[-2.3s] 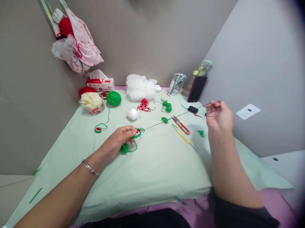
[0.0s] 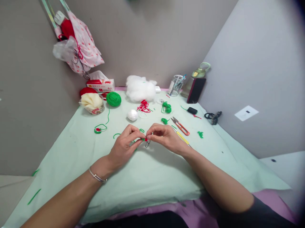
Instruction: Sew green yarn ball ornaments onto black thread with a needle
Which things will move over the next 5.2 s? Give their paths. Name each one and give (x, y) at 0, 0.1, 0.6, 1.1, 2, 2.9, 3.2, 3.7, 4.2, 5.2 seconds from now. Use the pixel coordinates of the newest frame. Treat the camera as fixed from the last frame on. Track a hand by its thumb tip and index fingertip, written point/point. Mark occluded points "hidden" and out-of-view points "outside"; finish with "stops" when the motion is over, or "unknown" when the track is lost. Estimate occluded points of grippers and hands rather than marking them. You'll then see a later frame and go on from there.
red and green crochet watermelon slice: (145, 139) (146, 140) (144, 136) (142, 135) (146, 134) (140, 131) (141, 132) (143, 134) (142, 136) (137, 130)
needle with black thread: (148, 144) (149, 140) (170, 121) (171, 122) (150, 141) (148, 140) (148, 141) (150, 139) (146, 141) (166, 123)
left hand: (141, 139)/(147, 138) (142, 139)/(148, 139) (144, 138)/(143, 137) (142, 136)/(142, 136) (144, 134)/(144, 136) (140, 131)/(137, 134) (141, 133)/(138, 135) (142, 134)/(144, 135) (145, 137)/(141, 141) (137, 131)/(135, 133)
right hand: (146, 136)/(147, 138) (151, 130)/(151, 132) (196, 103)/(198, 105) (203, 108)/(206, 106) (146, 135)/(146, 137) (153, 131)/(149, 133) (154, 132)/(149, 136) (150, 134)/(148, 136) (146, 138)/(144, 139) (200, 103)/(203, 102)

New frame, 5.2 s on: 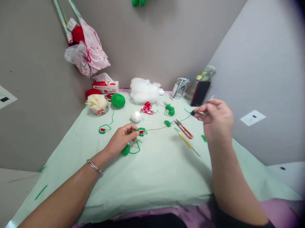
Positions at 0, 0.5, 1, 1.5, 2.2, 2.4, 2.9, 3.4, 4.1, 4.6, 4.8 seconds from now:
red and green crochet watermelon slice: (141, 131) (145, 135) (144, 136) (149, 140) (150, 141) (148, 141) (146, 136) (149, 135) (147, 134) (148, 136) (149, 137)
needle with black thread: (169, 125) (151, 141) (149, 143) (152, 145) (170, 129) (173, 126) (161, 135) (154, 142) stops
left hand: (141, 132)/(138, 134) (146, 136)/(144, 137) (145, 139)/(144, 143) (148, 142)/(150, 140) (148, 142)/(148, 141) (147, 142)/(146, 140) (146, 136)/(144, 139) (149, 138)/(147, 136) (146, 135)/(143, 137) (147, 137)/(146, 138) (148, 138)/(147, 138)
right hand: (205, 106)/(207, 105) (154, 136)/(153, 139) (153, 140)/(152, 143) (151, 135)/(150, 139) (196, 104)/(199, 108) (209, 105)/(212, 110) (168, 124)/(169, 116) (150, 135)/(151, 139) (156, 133)/(155, 135) (155, 135)/(153, 137) (154, 137)/(154, 138)

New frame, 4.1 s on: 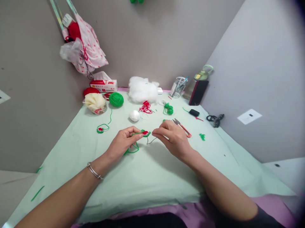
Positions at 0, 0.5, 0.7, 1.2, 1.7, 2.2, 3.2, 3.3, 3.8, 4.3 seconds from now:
red and green crochet watermelon slice: (145, 134) (147, 135) (148, 137) (146, 134) (142, 136) (139, 129) (148, 139) (149, 138) (138, 128) (139, 129)
needle with black thread: (151, 141) (152, 142) (152, 142) (153, 141) (151, 146) (173, 122) (142, 146) (142, 150) (146, 141) (145, 141)
left hand: (144, 134)/(142, 137) (146, 136)/(144, 138) (146, 138)/(146, 137) (146, 136)/(145, 137) (149, 139)/(144, 140) (139, 131)/(135, 133) (143, 134)/(146, 133) (147, 138)/(147, 137) (140, 128)/(137, 127) (141, 129)/(138, 128)
right hand: (155, 132)/(154, 135) (154, 134)/(152, 136) (153, 136)/(152, 138) (153, 134)/(152, 134) (152, 139)/(145, 141) (225, 105)/(223, 109) (151, 139)/(152, 142) (150, 141)/(151, 143) (155, 131)/(154, 134) (154, 135)/(152, 139)

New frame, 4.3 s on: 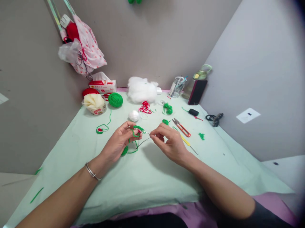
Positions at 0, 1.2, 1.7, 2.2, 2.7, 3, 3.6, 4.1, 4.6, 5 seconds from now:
red and green crochet watermelon slice: (138, 129) (144, 133) (145, 136) (144, 138) (138, 131) (140, 133) (143, 136) (144, 138) (147, 142) (147, 143)
needle with black thread: (144, 141) (144, 144) (143, 145) (144, 146) (163, 123) (172, 118) (148, 141) (148, 144) (151, 143) (151, 145)
left hand: (140, 129)/(137, 128) (141, 138)/(146, 138) (142, 136)/(146, 136) (145, 135)/(143, 135) (139, 130)/(135, 131) (140, 131)/(136, 132) (144, 134)/(141, 134) (144, 137)/(143, 136) (146, 141)/(146, 140) (147, 142)/(147, 141)
right hand: (153, 135)/(151, 139) (147, 134)/(148, 137) (148, 133)/(147, 137) (147, 137)/(146, 135) (196, 102)/(192, 110) (211, 100)/(210, 105) (155, 134)/(152, 138) (156, 135)/(153, 140) (155, 139)/(152, 141) (154, 140)/(151, 142)

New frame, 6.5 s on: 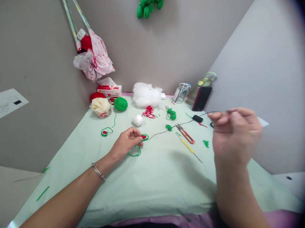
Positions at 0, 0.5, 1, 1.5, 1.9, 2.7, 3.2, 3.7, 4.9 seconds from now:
red and green crochet watermelon slice: (144, 137) (146, 138) (148, 140) (149, 141) (150, 140) (145, 138) (143, 137) (143, 137) (145, 138)
needle with black thread: (175, 126) (151, 147) (151, 148) (153, 150) (154, 148) (163, 136) (176, 128) (160, 142) (160, 142)
red thread snips: (185, 134) (185, 134) (185, 134) (185, 134) (185, 134) (185, 134) (185, 134) (184, 131) (156, 139)
left hand: (145, 137)/(140, 137) (147, 138)/(143, 138) (148, 140)/(145, 139) (146, 141)/(146, 140) (148, 141)/(145, 141) (146, 140)/(142, 139) (143, 138)/(139, 138) (143, 136)/(137, 137) (145, 137)/(141, 139)
right hand: (228, 115)/(230, 114) (156, 142)/(156, 147) (158, 142)/(158, 149) (163, 140)/(157, 145) (157, 139)/(154, 140) (190, 125)/(188, 129) (220, 109)/(219, 112) (184, 131)/(185, 131) (152, 143)/(150, 139)

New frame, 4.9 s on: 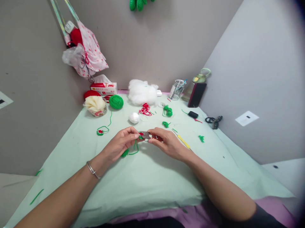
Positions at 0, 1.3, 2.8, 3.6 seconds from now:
red and green crochet watermelon slice: (141, 136) (114, 123) (114, 131) (114, 131)
needle with black thread: (155, 141) (150, 142) (157, 134) (161, 135)
red thread snips: (152, 136) (201, 122) stops
left hand: (141, 134)/(138, 137) (112, 121)/(111, 120) (148, 144)/(151, 148) (144, 142)/(143, 146)
right hand: (148, 140)/(146, 137) (166, 128)/(165, 131) (179, 113)/(179, 114) (178, 112)/(180, 114)

